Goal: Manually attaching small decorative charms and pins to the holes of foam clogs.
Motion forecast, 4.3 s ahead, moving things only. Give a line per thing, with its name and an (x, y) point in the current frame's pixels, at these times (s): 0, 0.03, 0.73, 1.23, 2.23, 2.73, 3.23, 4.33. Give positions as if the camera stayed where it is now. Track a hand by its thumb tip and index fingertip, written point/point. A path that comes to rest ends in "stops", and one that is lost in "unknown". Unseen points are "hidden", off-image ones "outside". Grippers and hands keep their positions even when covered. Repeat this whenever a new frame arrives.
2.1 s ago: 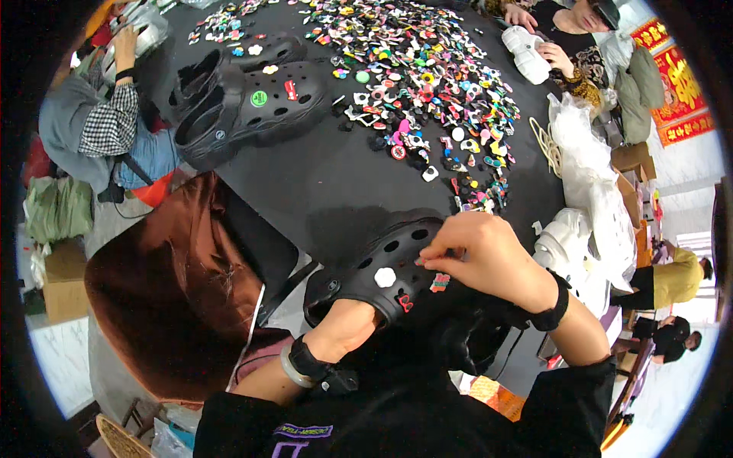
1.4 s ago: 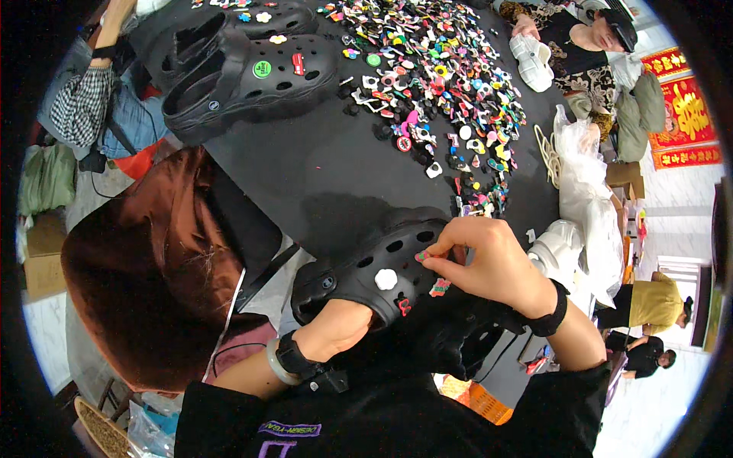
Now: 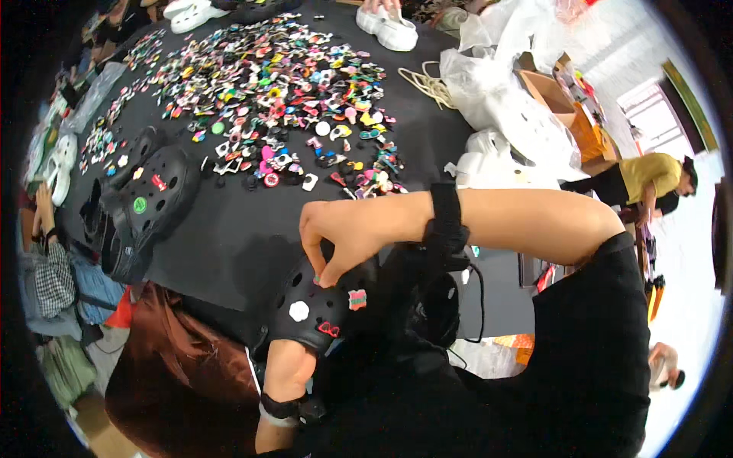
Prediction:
black foam clog with white flower charm: (312, 303) (315, 304) (332, 299) (333, 296) (326, 302) (334, 297) (332, 299) (323, 307)
small pink and green charm: (318, 282) (322, 283) (351, 272) (348, 277) (339, 275) (347, 277) (345, 280) hidden
left hand: (313, 302)/(318, 280) (306, 299)/(316, 279) (323, 289)/(338, 269) (327, 300)/(334, 277) (314, 291)/(327, 274) (337, 309)/(339, 284) (325, 302)/(333, 280) (323, 334)/(337, 295)
right hand: (331, 283)/(331, 272) (335, 287)/(336, 275) (358, 278)/(335, 235) (352, 281)/(337, 238) (349, 286)/(334, 238) (355, 284)/(332, 242) (351, 283)/(329, 239) (346, 279)/(364, 264)

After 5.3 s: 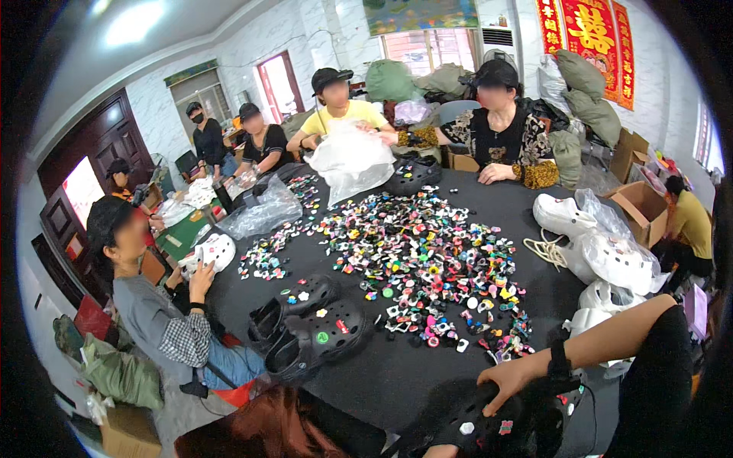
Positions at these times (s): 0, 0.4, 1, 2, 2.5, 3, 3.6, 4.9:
left hand: (470, 435)/(489, 417) (464, 439)/(482, 423) (463, 442)/(474, 421) (476, 452)/(488, 427) (481, 440)/(490, 415) (471, 428)/(481, 415) (479, 434)/(484, 416) (470, 431)/(479, 415)

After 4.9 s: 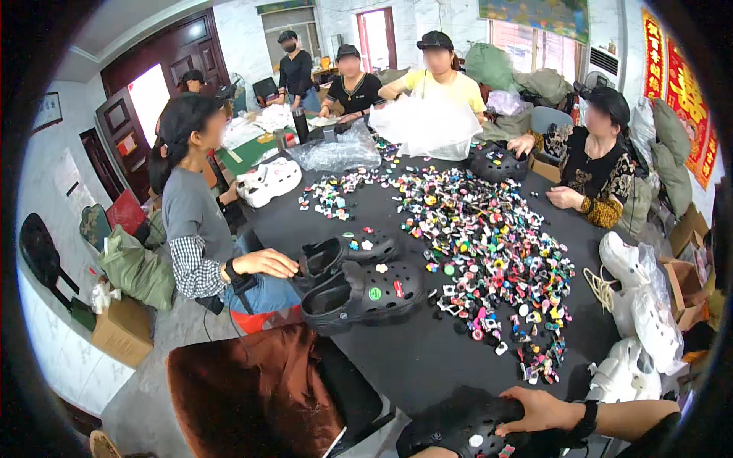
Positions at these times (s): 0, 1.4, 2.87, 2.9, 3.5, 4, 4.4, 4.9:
small pink and green charm: hidden hidden (497, 421) (497, 422) (503, 424) (509, 433) (501, 432) (495, 429)
right hand: (498, 433)/(503, 398) (492, 428)/(489, 389) (500, 429)/(504, 396) (501, 430)/(506, 402) (506, 431)/(510, 419) (521, 434)/(519, 428) (514, 437)/(513, 431) (500, 430)/(508, 425)

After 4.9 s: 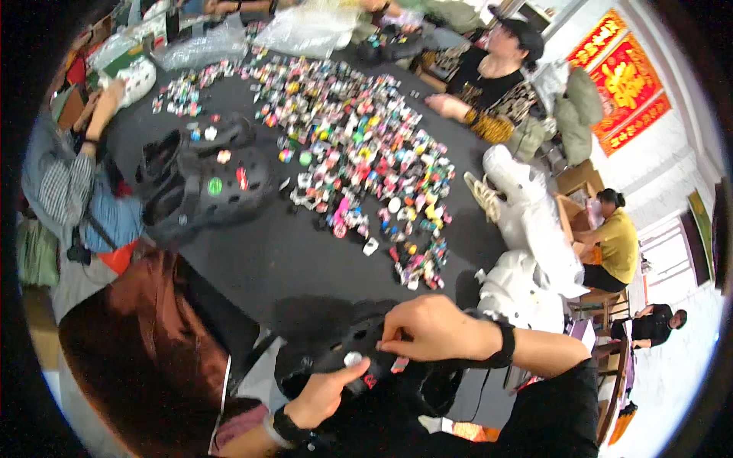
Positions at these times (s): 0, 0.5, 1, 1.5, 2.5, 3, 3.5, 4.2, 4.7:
black foam clog with white flower charm: (344, 357) (349, 354) (350, 350) (351, 347) (343, 344) (340, 340) (341, 348) (382, 337) (424, 338)
small pink and green charm: (380, 346) hidden hidden hidden hidden hidden hidden (458, 357) (466, 366)
left hand: (368, 362)/(370, 342) (347, 374)/(369, 358) (362, 363)/(370, 356) (365, 374)/(371, 354) (348, 360)/(362, 357) (342, 364)/(355, 354) (350, 358)/(364, 348) (404, 382)/(401, 336) (438, 385)/(428, 341)
right hand: (387, 347)/(395, 340) (383, 344)/(382, 323) (384, 350)/(362, 309) (380, 355)/(357, 312) (377, 345)/(373, 293) (372, 343)/(369, 299) (372, 347)/(366, 299) (447, 362)/(488, 299) (465, 371)/(486, 365)

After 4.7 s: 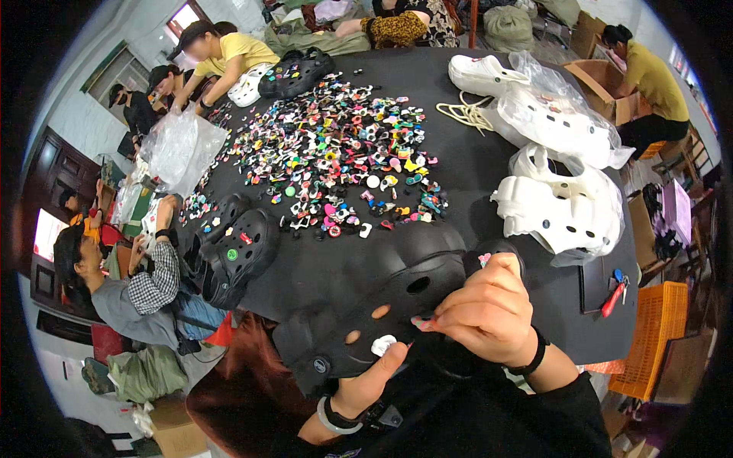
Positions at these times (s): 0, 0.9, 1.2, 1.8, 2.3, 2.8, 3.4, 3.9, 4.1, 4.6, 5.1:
black foam clog with white flower charm: (369, 305) (375, 313) (373, 311) (381, 305) (385, 302) (383, 303) (384, 305) (385, 304) (387, 308) (386, 311) (378, 314)
small pink and green charm: (423, 323) (439, 319) (436, 309) (451, 290) (445, 285) (441, 281) (447, 278) (448, 275) (451, 271) (450, 274) (442, 281)
left hand: (400, 348)/(384, 304) (424, 352)/(416, 314) (421, 350)/(407, 314) (430, 337)/(413, 303) (425, 321)/(410, 291) (426, 320)/(411, 290) (431, 319)/(413, 287) (435, 319)/(419, 286) (441, 319)/(428, 282) (446, 321)/(431, 291) (430, 328)/(420, 294)
right hand: (433, 327)/(443, 317) (445, 322)/(452, 304) (443, 319)/(446, 311) (455, 301)/(468, 295) (453, 295)/(464, 290) (451, 290)/(458, 285) (454, 290)/(464, 284) (454, 285)/(465, 283) (457, 282)/(468, 280) (451, 286)/(461, 279) (437, 294)/(461, 212)

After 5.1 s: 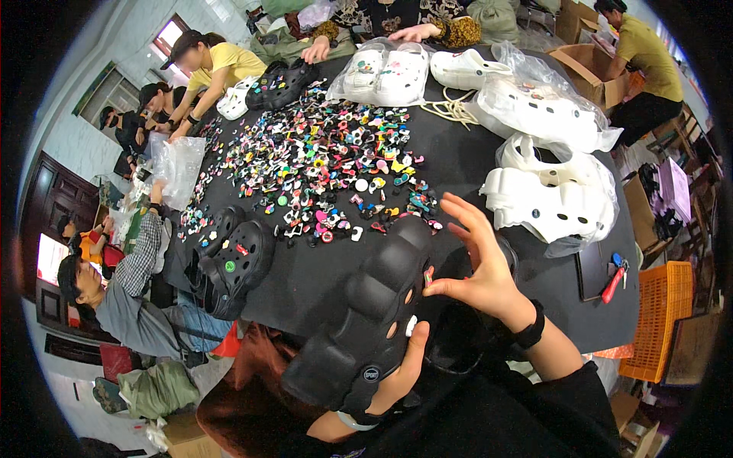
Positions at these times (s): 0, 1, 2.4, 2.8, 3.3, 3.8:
black foam clog with white flower charm: (369, 315) (360, 335) (358, 323) (361, 320) stops
small pink and green charm: (428, 278) (420, 311) hidden hidden hidden hidden
left hand: (421, 326)/(408, 293) (407, 352)/(404, 333) (374, 341)/(379, 329) (366, 334)/(374, 326) (377, 330)/(385, 320) (375, 327)/(389, 320)
right hand: (425, 292)/(443, 208) (419, 321)/(420, 245) (394, 324)/(380, 279) (383, 322)/(370, 277) (398, 324)/(391, 280) (392, 316)/(395, 278)

